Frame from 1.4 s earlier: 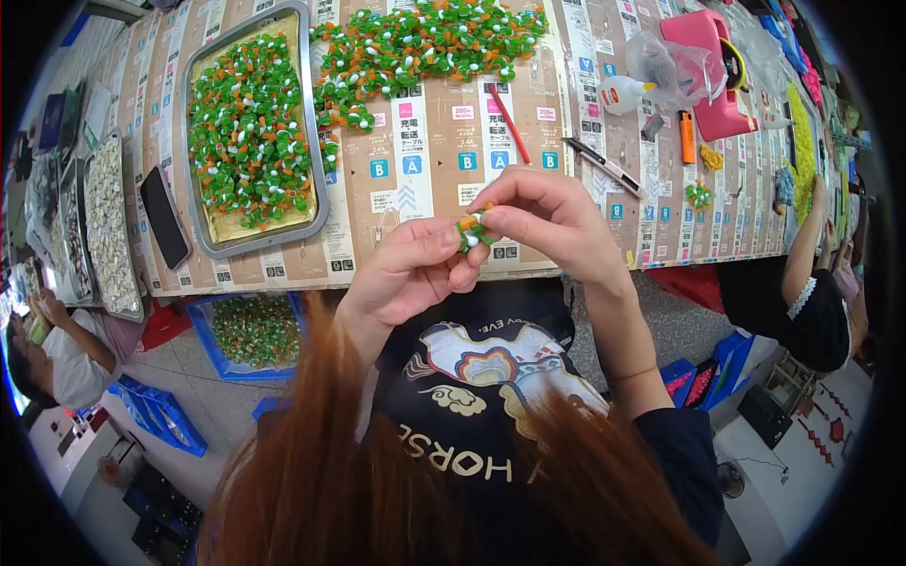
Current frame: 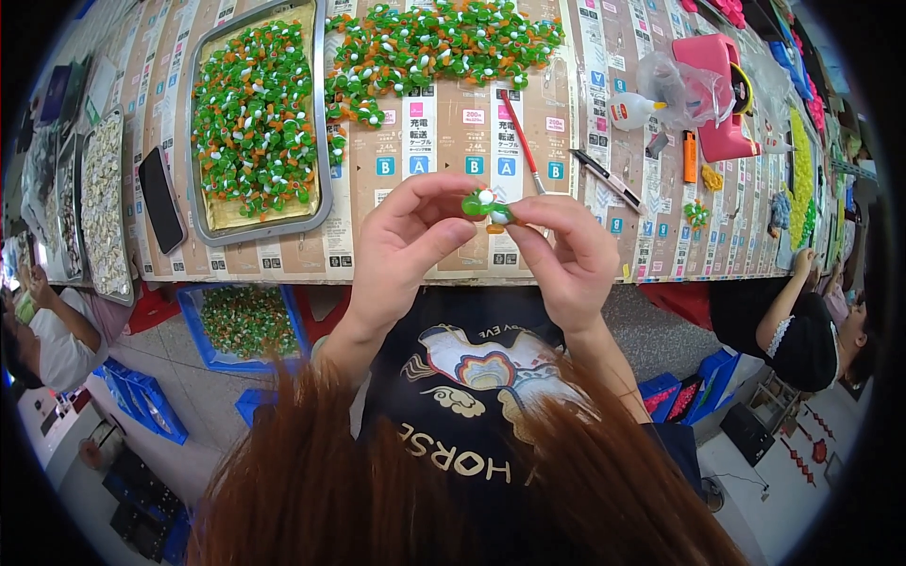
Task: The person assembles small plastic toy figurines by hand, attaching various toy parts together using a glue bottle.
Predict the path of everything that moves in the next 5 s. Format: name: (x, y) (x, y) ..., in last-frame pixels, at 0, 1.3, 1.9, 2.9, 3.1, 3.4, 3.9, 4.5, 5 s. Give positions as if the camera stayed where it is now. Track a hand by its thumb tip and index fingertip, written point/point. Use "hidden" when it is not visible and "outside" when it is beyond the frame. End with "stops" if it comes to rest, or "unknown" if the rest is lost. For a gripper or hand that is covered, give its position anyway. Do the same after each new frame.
white glue bottle with yellow nozzle: (633, 110) (633, 110) (633, 110) (656, 108) (641, 142) (539, 197) (528, 188) stops
small green, white and orange figurine: (488, 208) (423, 230) (419, 222) (433, 215) (415, 211) (400, 197) stops
small green, white and orange figurine: hidden (469, 189) (478, 205) (465, 189) (441, 181) (420, 168) (431, 172) stops
left hand: (465, 225)/(468, 188) (436, 174)/(459, 196) (467, 229)/(477, 189) (470, 212)/(467, 173) (446, 199)/(439, 167) (431, 186)/(427, 151) (436, 193)/(436, 160) (436, 194)/(439, 166) (430, 189)/(439, 167)
right hand: (515, 228)/(515, 208) (493, 201)/(491, 189) (508, 206)/(508, 189) (643, 117)/(664, 108) (645, 146)/(645, 122) (543, 205)/(543, 177) (532, 183)/(532, 171) stops

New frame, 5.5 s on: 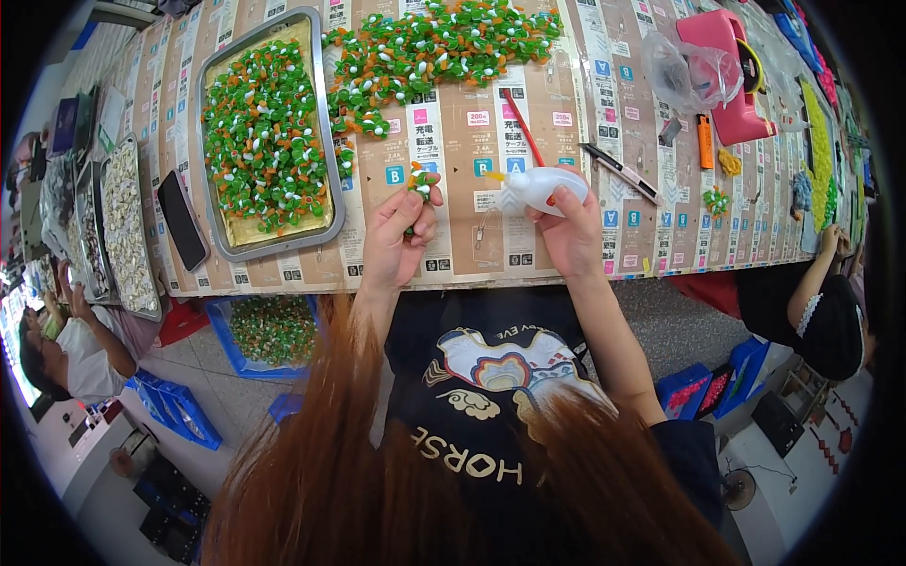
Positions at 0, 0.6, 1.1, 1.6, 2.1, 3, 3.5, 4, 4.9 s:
white glue bottle with yellow nozzle: (545, 190) (642, 112) stops
red paintbrush: (525, 134) (525, 134) (525, 134) (525, 134) (525, 134) (525, 134) (594, 121) (594, 129) (594, 129)
small green, white and orange figurine: (409, 229) (398, 253) (416, 264) (424, 273) (433, 282) (427, 268) (431, 246) (427, 245) (418, 242)
small green, white and orange figurine: (420, 181) (411, 201) (453, 228) (478, 252) (481, 259) (472, 234) (471, 214) (481, 214) (482, 212)
left hand: (414, 196)/(436, 179) (393, 217)/(429, 196) (451, 248)/(456, 211) (471, 268)/(471, 225) (478, 277)/(483, 237) (473, 264)/(472, 228) (471, 235)/(467, 205) (480, 236)/(474, 201) (462, 229)/(453, 198)
right hand: (558, 191)/(556, 169) (631, 111)/(654, 100) (506, 216)/(490, 193) (503, 243)/(486, 228) (500, 245)/(494, 235) (510, 200)/(508, 188) (608, 148)/(610, 131) (504, 209)/(492, 195) (509, 207)/(506, 205)

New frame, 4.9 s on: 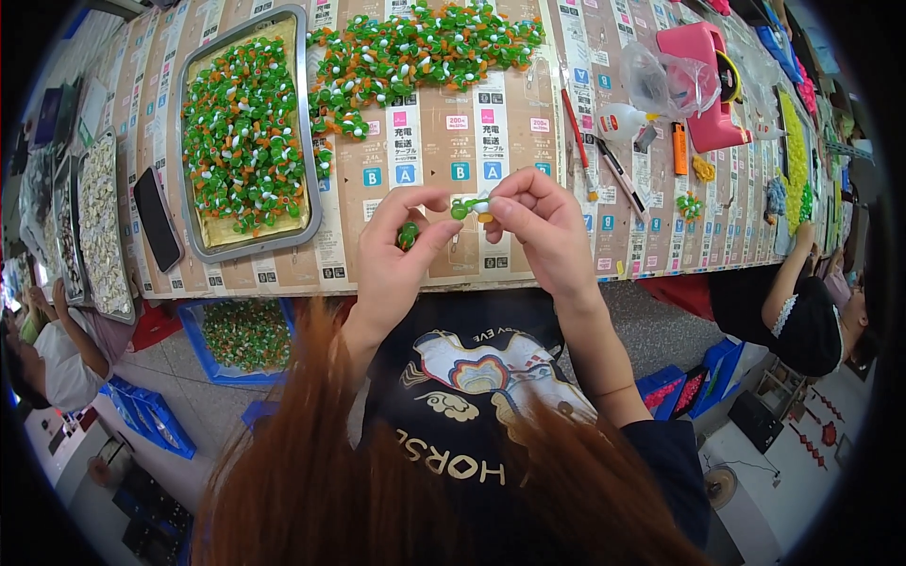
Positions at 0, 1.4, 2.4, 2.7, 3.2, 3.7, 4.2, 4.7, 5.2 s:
white glue bottle with yellow nozzle: (620, 120) (620, 120) (620, 120) (620, 120) (620, 120) (620, 120) (625, 128) (528, 184) (526, 183)
small green, white and orange figurine: (408, 236) (375, 203) (359, 230) (358, 228) (389, 252) (426, 257) (415, 240) (420, 228) (426, 228)
small green, white and orange figurine: (473, 208) (430, 173) (363, 200) (362, 208) hidden hidden hidden hidden hidden
small green, white and orange figurine: hidden hidden hidden (445, 68) (441, 187) (464, 195) (433, 175) (435, 162) (444, 165)
left hand: (452, 224)/(444, 193) (426, 195)/(423, 158) (340, 168)/(368, 148) (350, 168)/(370, 156) (410, 192)/(423, 180) (452, 212)/(482, 196) (424, 187)/(446, 170) (431, 179)/(437, 156) (440, 180)/(442, 157)
right hand: (501, 203)/(497, 201) (446, 193)/(452, 170) (451, 75)/(454, 48) (456, 79)/(457, 65) (467, 187)/(458, 170) (591, 144)/(619, 119) (620, 126)/(629, 108) (543, 178)/(543, 166) (537, 173)/(538, 166)

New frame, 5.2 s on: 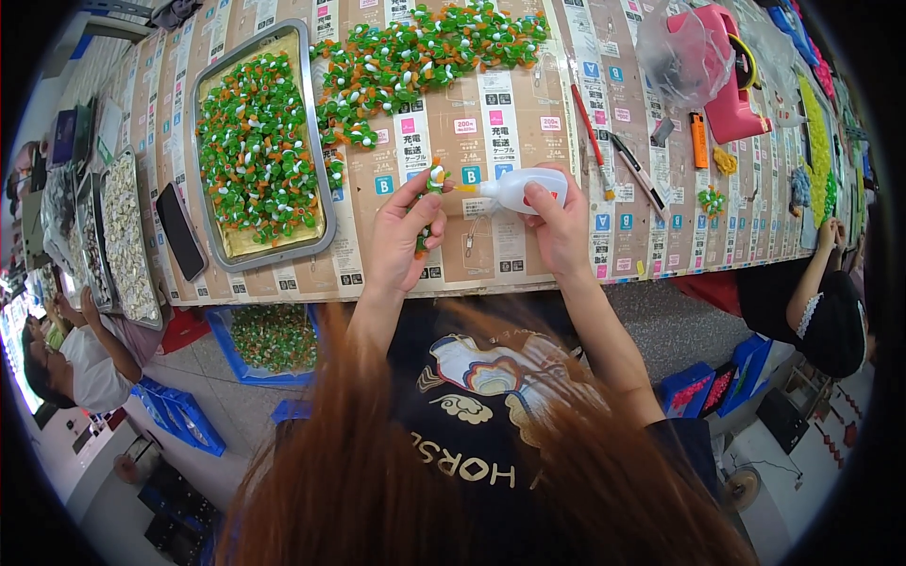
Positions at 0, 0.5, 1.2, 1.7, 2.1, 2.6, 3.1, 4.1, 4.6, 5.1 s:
white glue bottle with yellow nozzle: (527, 191) (521, 210) (616, 132) (630, 100) stops
small green, white and orange figurine: (420, 243) (418, 245) (412, 237) (388, 250) (405, 272) (407, 273) (410, 275) (408, 280) hidden hidden
small green, white and orange figurine: (436, 180) (432, 182) (424, 175) (403, 183) (431, 205) (433, 208) (440, 212) (438, 217) (449, 219) (446, 233)
left hand: (432, 195)/(435, 170) (425, 198)/(430, 174) (411, 189)/(429, 175) (385, 197)/(416, 179) (407, 212)/(438, 211) (408, 213)/(439, 217) (415, 215)/(447, 222) (415, 219)/(443, 223) (425, 236)/(438, 220) (428, 248)/(419, 222)
right hand: (529, 184)/(533, 174) (505, 217)/(527, 196) (617, 131)/(638, 110) (634, 113)/(673, 101) (461, 209)/(439, 172) (457, 211)/(443, 183) unknown

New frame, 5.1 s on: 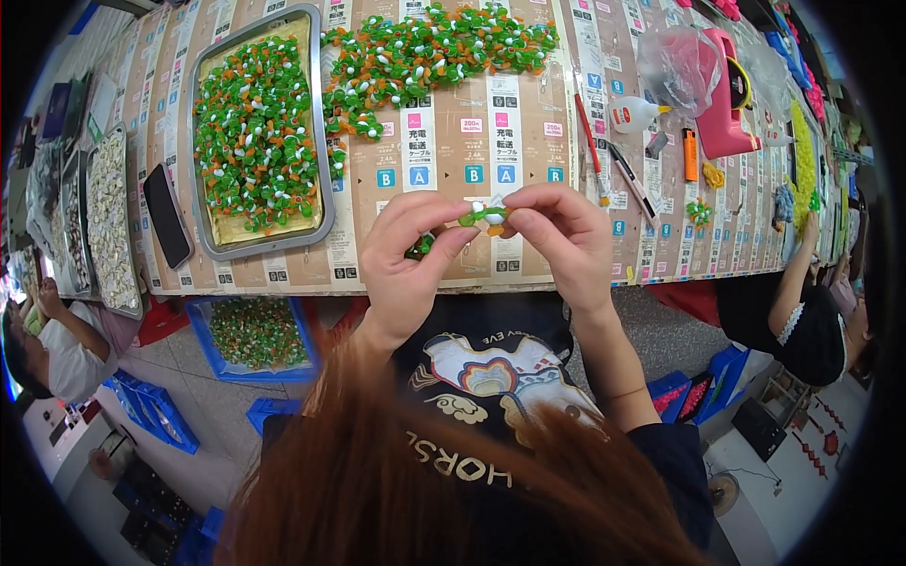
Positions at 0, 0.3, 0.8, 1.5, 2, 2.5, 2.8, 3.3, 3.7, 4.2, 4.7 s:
small green, white and orange figurine: (487, 218) (457, 212) hidden hidden hidden hidden hidden hidden hidden hidden hidden
small green, white and orange figurine: hidden hidden hidden hidden hidden hidden hidden hidden (406, 209) (431, 214) (376, 214)
pile of green, white and orange figurines: (430, 57) (430, 57) (430, 57) (431, 56) (444, 74) (449, 75) (450, 69) (445, 62) (451, 83) stops
left hand: (466, 233)/(460, 206) (439, 224)/(435, 182) (199, 88)/(194, 70) (287, 162)/(282, 123) (296, 137)/(289, 104) (299, 136)/(283, 115) (225, 147)/(204, 120) (351, 202)/(346, 169) (397, 223)/(394, 184) (418, 234)/(415, 201) (356, 203)/(373, 184)
right hand: (515, 225)/(509, 203) (491, 223)/(484, 205) (439, 156)/(438, 124) (296, 70)/(289, 42) (315, 55)/(295, 31) (323, 64)/(314, 46) (309, 116)/(293, 102) (356, 125)/(342, 101) (430, 211)/(422, 187) (461, 233)/(461, 216) (481, 173)/(483, 150)

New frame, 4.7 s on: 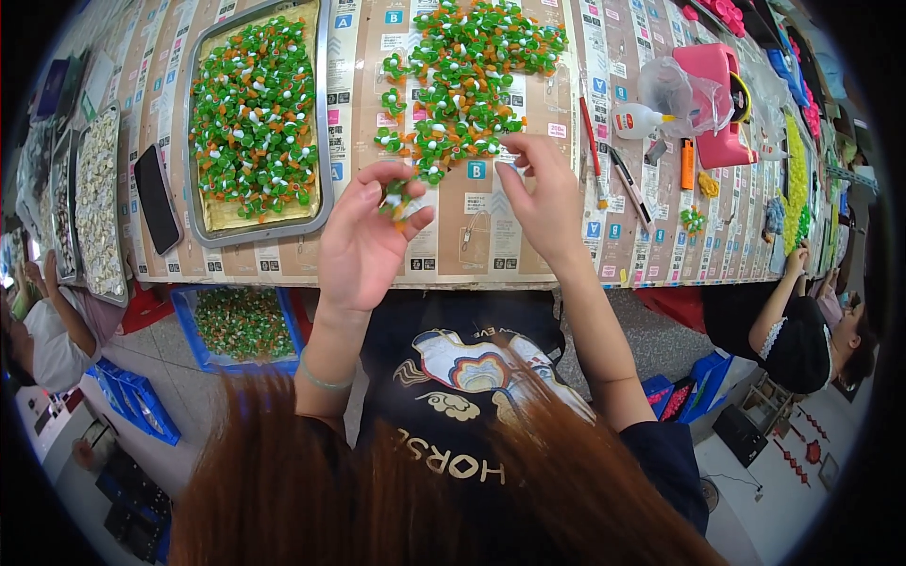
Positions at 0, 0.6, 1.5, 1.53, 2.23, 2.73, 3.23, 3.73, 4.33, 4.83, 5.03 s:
small green, white and orange figurine: (401, 202) (435, 236) (419, 246) (415, 246) (360, 230) hidden hidden hidden hidden hidden hidden
small green, white and orange figurine: hidden (475, 191) (453, 204) (442, 201) (373, 205) hidden hidden hidden hidden hidden hidden
small green, white and orange figurine: hidden hidden hidden hidden (466, 150) (487, 174) (463, 202) (513, 241) (533, 236) (493, 210) (482, 206)
left hand: (381, 189)/(399, 172) (435, 190)/(458, 197) (435, 217)/(443, 177) (428, 215)/(437, 176) (351, 193)/(382, 177) (428, 199)/(440, 188) (442, 220)/(448, 211) (509, 259)/(522, 243) (517, 240)/(540, 230) (487, 221)/(507, 200) (473, 217)/(495, 202)
right hand: (501, 170)/(506, 147) (491, 204)/(485, 179) (484, 216)/(490, 203) (483, 213)/(489, 199) (471, 162)/(469, 146) (489, 186)/(475, 158) (464, 213)/(453, 176) (528, 236)/(514, 223) (549, 232)/(534, 226) (657, 140)/(679, 133) (641, 129)/(650, 125)

